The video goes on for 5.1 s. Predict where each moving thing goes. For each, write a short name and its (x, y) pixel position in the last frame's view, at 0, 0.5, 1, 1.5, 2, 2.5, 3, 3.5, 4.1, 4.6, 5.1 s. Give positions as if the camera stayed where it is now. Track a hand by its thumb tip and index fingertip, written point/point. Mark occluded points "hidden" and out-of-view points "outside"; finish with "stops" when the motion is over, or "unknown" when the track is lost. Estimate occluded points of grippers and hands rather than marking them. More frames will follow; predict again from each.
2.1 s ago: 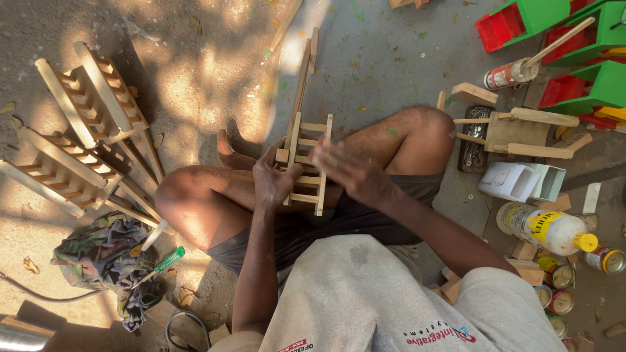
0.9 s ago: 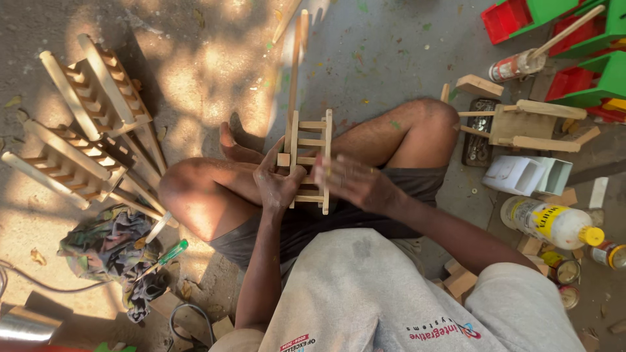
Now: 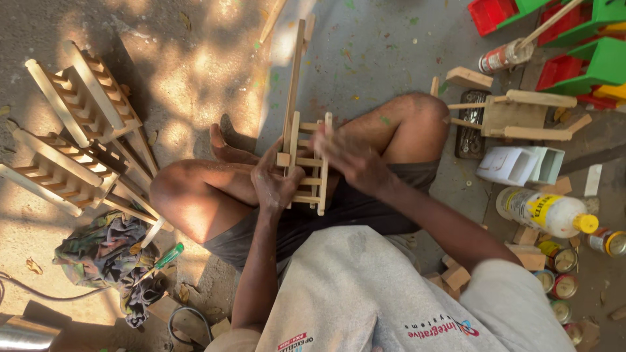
wooden toy cart: (306, 155) (302, 153) (299, 153) (304, 155) (294, 157) (289, 158) (296, 154) (299, 152) (300, 149) (301, 145) (302, 138)
piece of reddish sandpaper: (319, 137) (313, 176) (309, 187) (321, 117) (309, 135) (313, 125) (308, 137) (312, 156) (313, 149) (313, 153) (317, 173)
left hand: (297, 167)/(281, 136) (293, 164)/(278, 133) (290, 163)/(277, 133) (293, 164)/(281, 135) (285, 166)/(276, 137) (270, 174)/(266, 143) (296, 169)/(277, 143) (297, 163)/(273, 137) (299, 159)/(274, 133) (297, 155)/(273, 128) (294, 149)/(271, 123)
right hand: (333, 154)/(316, 147) (326, 191)/(312, 185) (327, 194)/(312, 190) (338, 143)/(319, 134) (319, 153)/(306, 144) (319, 134)/(313, 112) (308, 150)/(300, 124) (306, 162)/(303, 141) (312, 154)/(307, 134) (313, 161)/(307, 140) (318, 177)/(313, 158)

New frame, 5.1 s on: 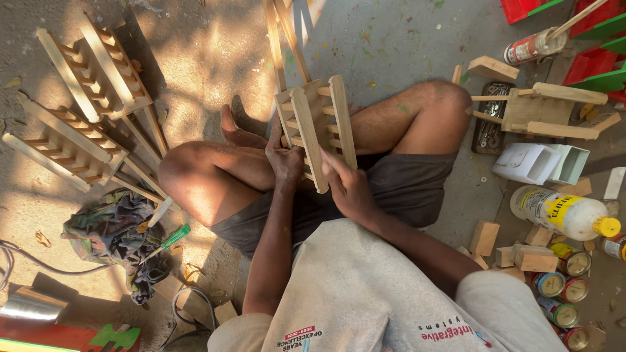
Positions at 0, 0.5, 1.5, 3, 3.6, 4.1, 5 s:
wooden toy cart: (312, 125) (316, 128) (314, 127) (281, 197) (298, 203) (303, 202) (306, 202)
piece of reddish sandpaper: (327, 162) (335, 191) (343, 191) (315, 139) (321, 145) (324, 145) (323, 159)
left hand: (304, 136)/(280, 108) (305, 134)/(283, 106) (305, 137)/(285, 108) (267, 138)/(285, 129) (288, 151)/(300, 143) (296, 151)/(302, 147) (297, 146)/(306, 148)
right hand: (327, 166)/(323, 146) (334, 190)/(328, 167) (355, 198)/(345, 181) (327, 141)/(318, 138) (323, 168)/(321, 138) (320, 149)/(328, 145) (317, 163)/(321, 154)

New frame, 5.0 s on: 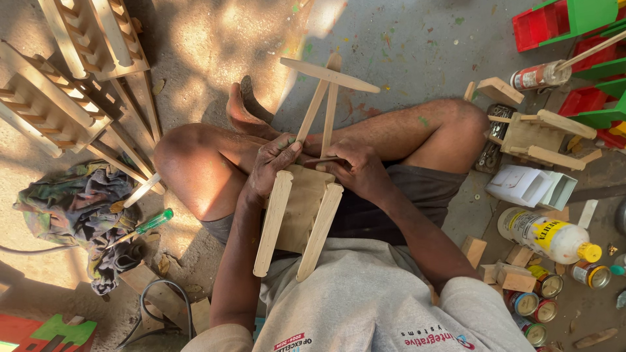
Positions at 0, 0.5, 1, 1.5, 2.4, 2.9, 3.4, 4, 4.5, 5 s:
piece of reddish sandpaper: (325, 160) (326, 127) (333, 120) (332, 132) (334, 125) (331, 138) (320, 126) (305, 152) (306, 136) (331, 97)
left hand: (299, 144)/(307, 148) (293, 144)/(303, 143) (293, 143)/(305, 139) (296, 143)/(307, 140) (298, 144)/(308, 141) (289, 139)/(306, 143) (288, 135)/(304, 144) (272, 136)/(273, 114) (279, 137)/(273, 111) (287, 137)/(270, 111)
right hand: (318, 164)/(324, 155) (323, 135)/(339, 137) (328, 129)/(338, 134) (329, 126)/(329, 129) (333, 117)/(326, 123) (326, 134)/(338, 143) (310, 135)/(337, 140) (304, 156)/(321, 146) (304, 145)/(328, 140) (319, 108)/(344, 118)

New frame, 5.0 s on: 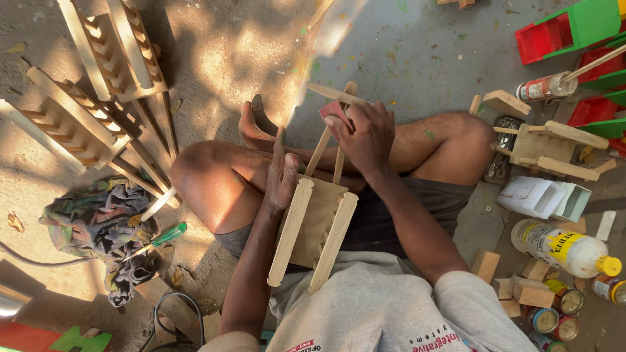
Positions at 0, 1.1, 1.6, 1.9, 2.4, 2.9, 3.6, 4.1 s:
wooden toy cart: (315, 214) (312, 215) (312, 215) (312, 216) (311, 215) (291, 212) (296, 226) (292, 235)
piece of reddish sandpaper: (335, 114) (332, 121) (323, 132) (331, 116) (323, 145) (324, 132) (336, 153) (322, 155)
left hand: (292, 153)/(276, 128) (296, 156)/(280, 129) (307, 162)/(279, 127) (304, 167)/(279, 130) (306, 165)/(288, 128) (290, 151)/(298, 137) (308, 166)/(323, 152) (300, 173)/(316, 163)
right hand: (323, 125)/(348, 134) (341, 131)/(336, 121) (338, 140)/(326, 123) (338, 133)/(331, 118) (333, 150)/(327, 139) (326, 154)/(327, 131) (339, 168)/(334, 155) (332, 172)/(323, 161)

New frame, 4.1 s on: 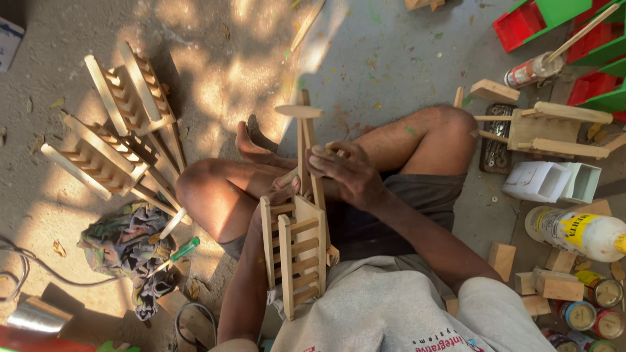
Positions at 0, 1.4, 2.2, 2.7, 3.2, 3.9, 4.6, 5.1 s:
piece of reddish sandpaper: (315, 161) (328, 220) (329, 226) (325, 217) (325, 211) (317, 170) (311, 154) (314, 136)
right hand: (326, 177)/(315, 166) (330, 222)/(328, 216) (323, 237)/(326, 229) (319, 229)/(321, 218) (321, 221)/(321, 210) (309, 177)/(311, 167) (303, 151)/(302, 146) (302, 125)/(300, 126)

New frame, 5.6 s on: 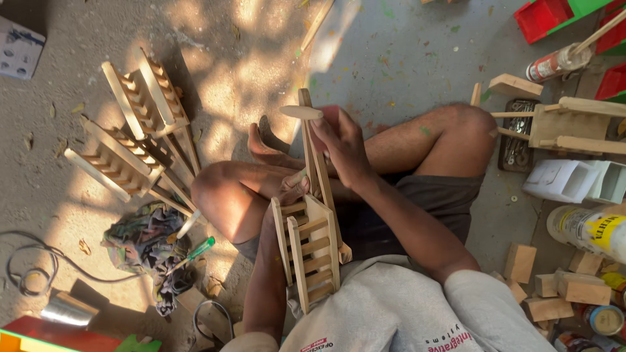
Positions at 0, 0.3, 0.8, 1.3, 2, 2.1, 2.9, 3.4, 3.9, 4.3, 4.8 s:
wooden toy cart: hidden hidden (312, 237) (308, 236) (309, 235) (307, 236) (308, 236) (307, 233) (306, 215) (240, 190) (287, 140)
piece of reddish sandpaper: (328, 119) (326, 121) (332, 137) (329, 115) (336, 154) (331, 150) (350, 210) (363, 209) (398, 174) (402, 167) (391, 190)
right hand: (316, 119)/(313, 123) (313, 116)/(310, 115) (321, 129)/(321, 132) (317, 112)/(313, 115) (324, 154)/(322, 155) (325, 155)/(320, 151) (344, 220)/(344, 217) (359, 203)/(354, 205) (409, 158)/(393, 163) (406, 168)/(397, 179) (383, 192)/(378, 189)

